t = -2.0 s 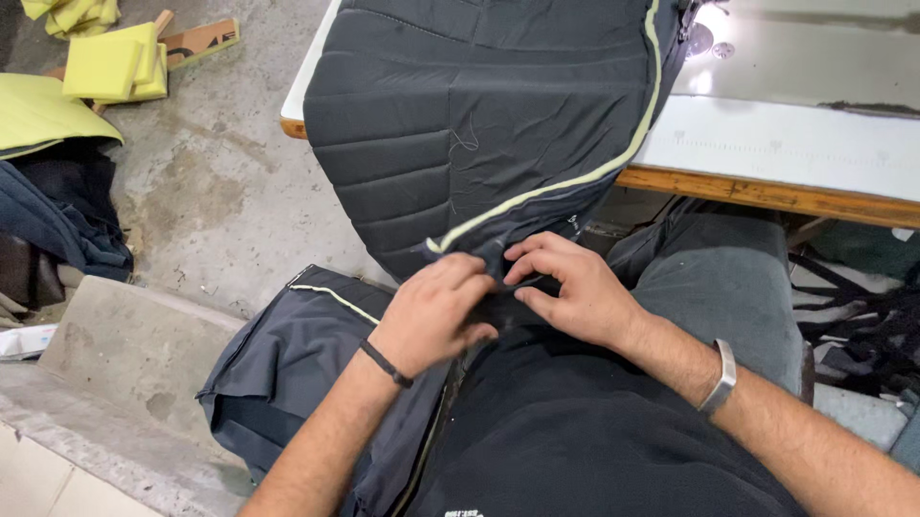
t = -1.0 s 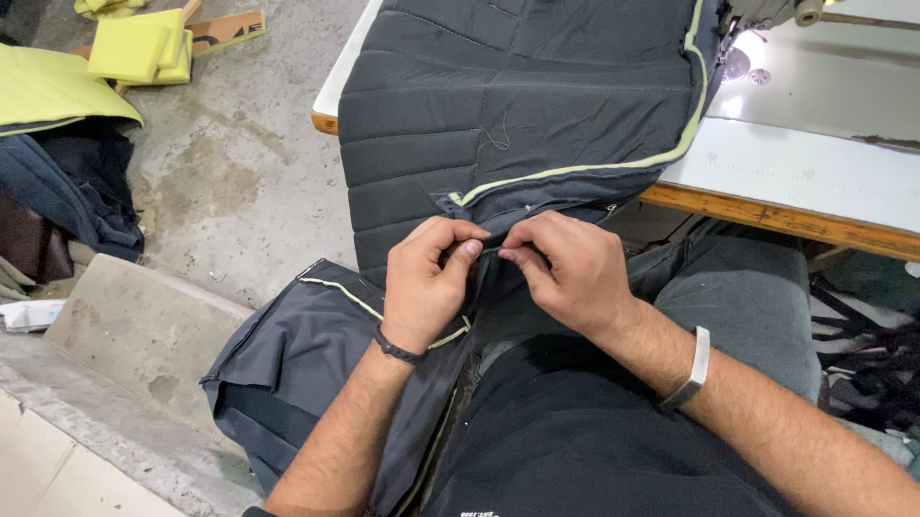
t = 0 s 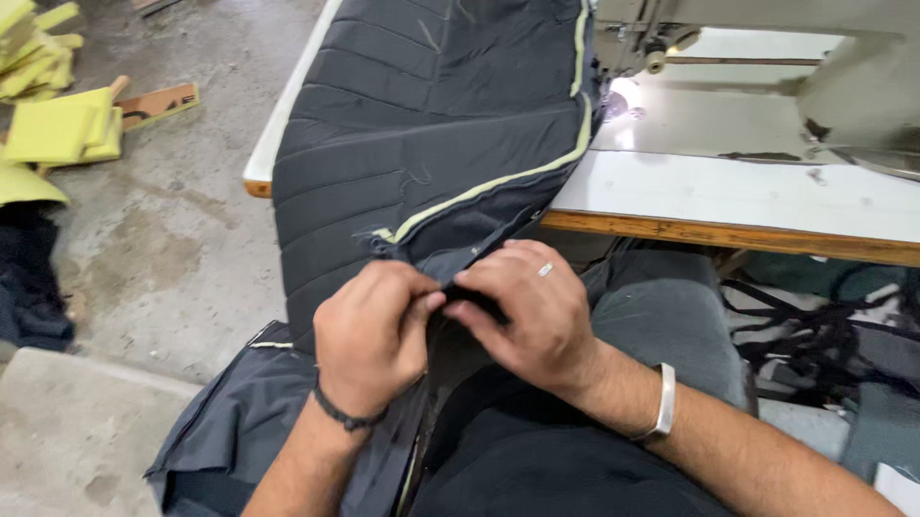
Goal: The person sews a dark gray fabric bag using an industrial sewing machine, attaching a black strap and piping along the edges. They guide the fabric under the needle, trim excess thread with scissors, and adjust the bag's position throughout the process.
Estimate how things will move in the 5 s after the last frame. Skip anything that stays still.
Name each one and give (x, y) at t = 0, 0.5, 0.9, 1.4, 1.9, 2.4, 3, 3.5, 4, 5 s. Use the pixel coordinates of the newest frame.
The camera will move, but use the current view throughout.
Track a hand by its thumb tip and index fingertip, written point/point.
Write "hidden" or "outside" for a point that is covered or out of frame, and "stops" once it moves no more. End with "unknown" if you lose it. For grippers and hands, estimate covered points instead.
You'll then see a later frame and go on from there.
dark quilted fabric cover with yellow edging: (424, 129) (411, 130) (407, 124) (403, 126) (411, 158) (422, 166) (415, 149) (407, 146) (406, 149) (421, 110)
left hand: (436, 289)/(425, 287) (427, 269)/(421, 266) (423, 263)/(421, 254) (421, 286)/(423, 275) (576, 245)/(587, 232) (540, 183)/(547, 171) (553, 177)/(572, 165) (554, 174)/(558, 175) (563, 177)/(574, 170) (563, 157)/(585, 145)
right hand: (449, 306)/(467, 278) (446, 272)/(459, 267) (447, 271)/(459, 269) (441, 274)/(441, 268) (509, 400)/(507, 398) (531, 408)/(535, 398) (542, 410)/(549, 404) (552, 401)/(552, 396) (546, 397)/(551, 393) (573, 348)/(578, 346)

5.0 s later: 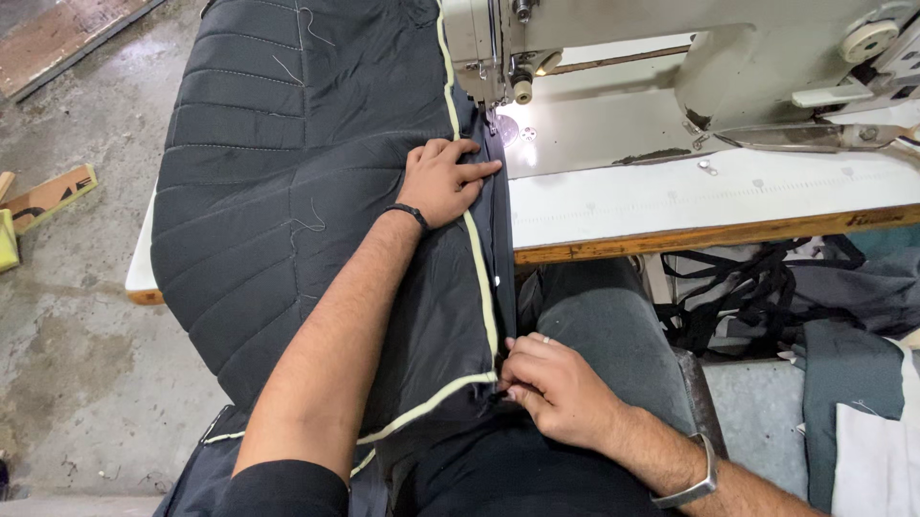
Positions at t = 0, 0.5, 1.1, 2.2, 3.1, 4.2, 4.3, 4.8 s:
dark quilted fabric cover with yellow edging: (309, 172) (314, 126) (318, 131) (317, 89) (307, 72) (311, 88) (307, 84) (306, 80)
left hand: (476, 185)/(496, 169) (480, 146)/(485, 136) (486, 216)/(490, 190) (484, 154)/(482, 143) (497, 167)/(506, 149) (469, 161)/(482, 156) (473, 151)/(483, 148) (471, 132)/(481, 126)
right hand: (510, 391)/(514, 388) (511, 336)/(512, 332) (517, 336)/(521, 325) (520, 241)/(514, 237) (511, 194)/(507, 190) (495, 179)/(497, 173) (499, 171)/(498, 165) (493, 147)/(501, 143)

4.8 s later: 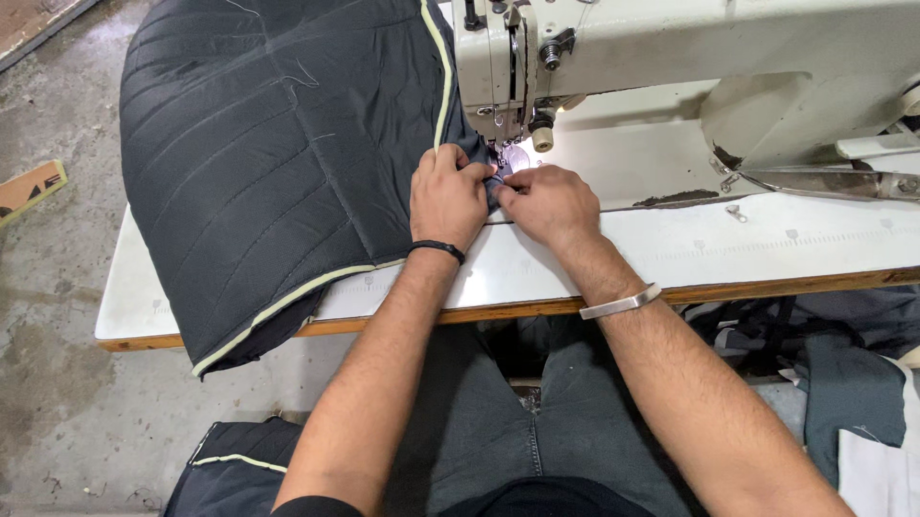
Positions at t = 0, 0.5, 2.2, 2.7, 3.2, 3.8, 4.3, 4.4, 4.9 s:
dark quilted fabric cover with yellow edging: (295, 129) (291, 134) (287, 135) (220, 154) (213, 167) (226, 175) (261, 164) (259, 167) (307, 176)
large scissors with brass handles: (888, 184) (888, 184) (888, 184) (888, 184) (776, 262) (461, 249) (626, 258) (642, 247) (616, 210)
left hand: (479, 179)/(489, 172) (484, 184)/(487, 182) (479, 168)/(472, 149) (400, 149)/(396, 136) (391, 153)/(390, 152) (390, 164)/(391, 167) (435, 212)/(443, 200) (438, 227)/(450, 211) (480, 299)/(489, 272)

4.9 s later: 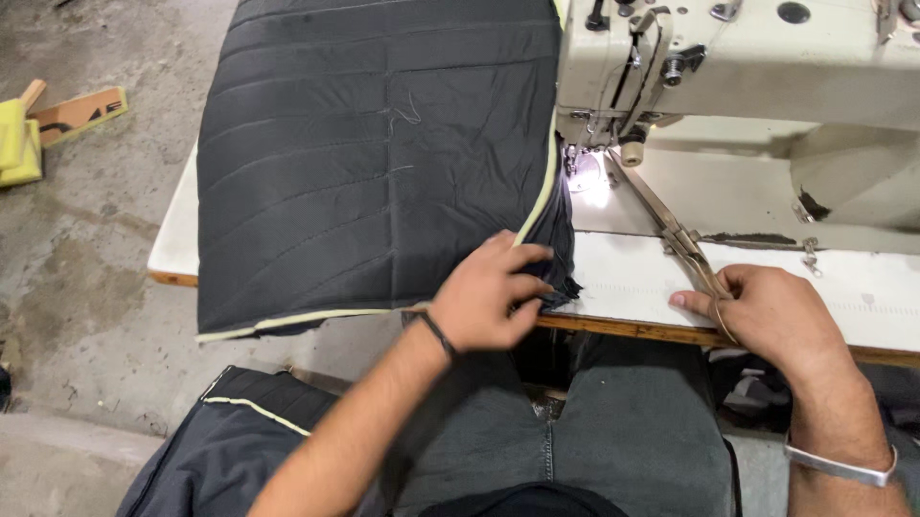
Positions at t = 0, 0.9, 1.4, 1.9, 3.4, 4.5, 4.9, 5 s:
dark quilted fabric cover with yellow edging: (385, 151) outside hidden hidden hidden hidden hidden hidden
gray fabric cover with padded panel and yellow edging: (230, 452) (230, 452) (230, 452) outside (486, 233) (475, 229) (485, 182) (466, 193)
large scissors with brass handles: (681, 241) outside hidden hidden hidden outside stops
left hand: (534, 308)/(549, 283) (425, 98)/(410, 76) (309, 329)/(302, 314) (385, 495)/(366, 492) (515, 241)/(472, 168) (458, 388)/(490, 359) (496, 284)/(491, 280) (556, 351)/(541, 366)
right hand: (676, 306)/(723, 321) (758, 354)/(791, 363) (662, 338)/(680, 331) (455, 383)/(461, 366) (780, 222)/(799, 195) (806, 400)/(814, 374) (868, 290)/(902, 288) (916, 311)/outside

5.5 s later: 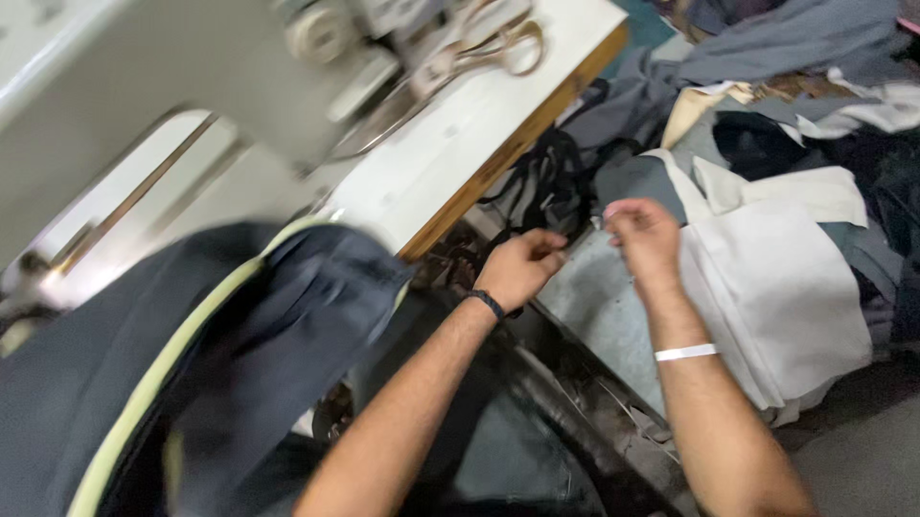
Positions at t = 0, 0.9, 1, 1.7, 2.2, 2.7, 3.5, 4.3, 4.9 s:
long black strap: (543, 180) (493, 222) (491, 220) (610, 264) (712, 333) (624, 317) (562, 282) (526, 230) (537, 225)
left hand: (563, 263)/(560, 246) (494, 301)/(495, 307) (489, 310)/(489, 311) (612, 314)/(594, 285) (564, 363)/(552, 345) (465, 292)/(484, 294) (564, 329)/(568, 316) (530, 280)/(514, 246) (512, 286)/(488, 264)
right hand: (610, 217)/(609, 211) (506, 228)/(522, 228) (502, 227)/(518, 233) (614, 250)/(610, 236) (873, 250)/(875, 240) (846, 275)/(873, 247) (603, 276)/(598, 268) (511, 224)/(518, 216) (546, 213)/(546, 212)

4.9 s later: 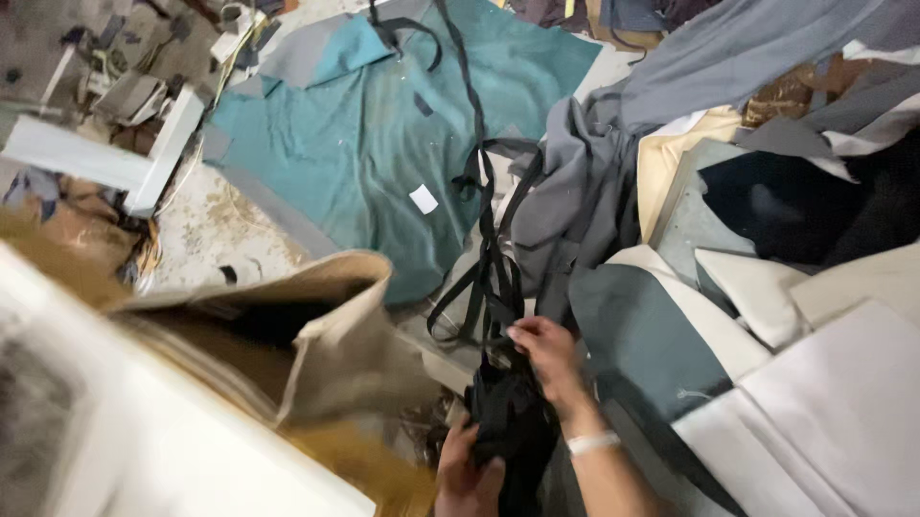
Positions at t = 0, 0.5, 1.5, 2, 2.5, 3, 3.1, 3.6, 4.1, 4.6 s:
long black strap: (503, 366) (555, 514) outside outside outside outside outside outside outside outside
left hand: (501, 451)/(474, 418) outside outside outside outside outside outside outside outside outside
right hand: (514, 334)/(517, 327) (584, 447)/(571, 421) outside outside outside outside outside outside outside outside

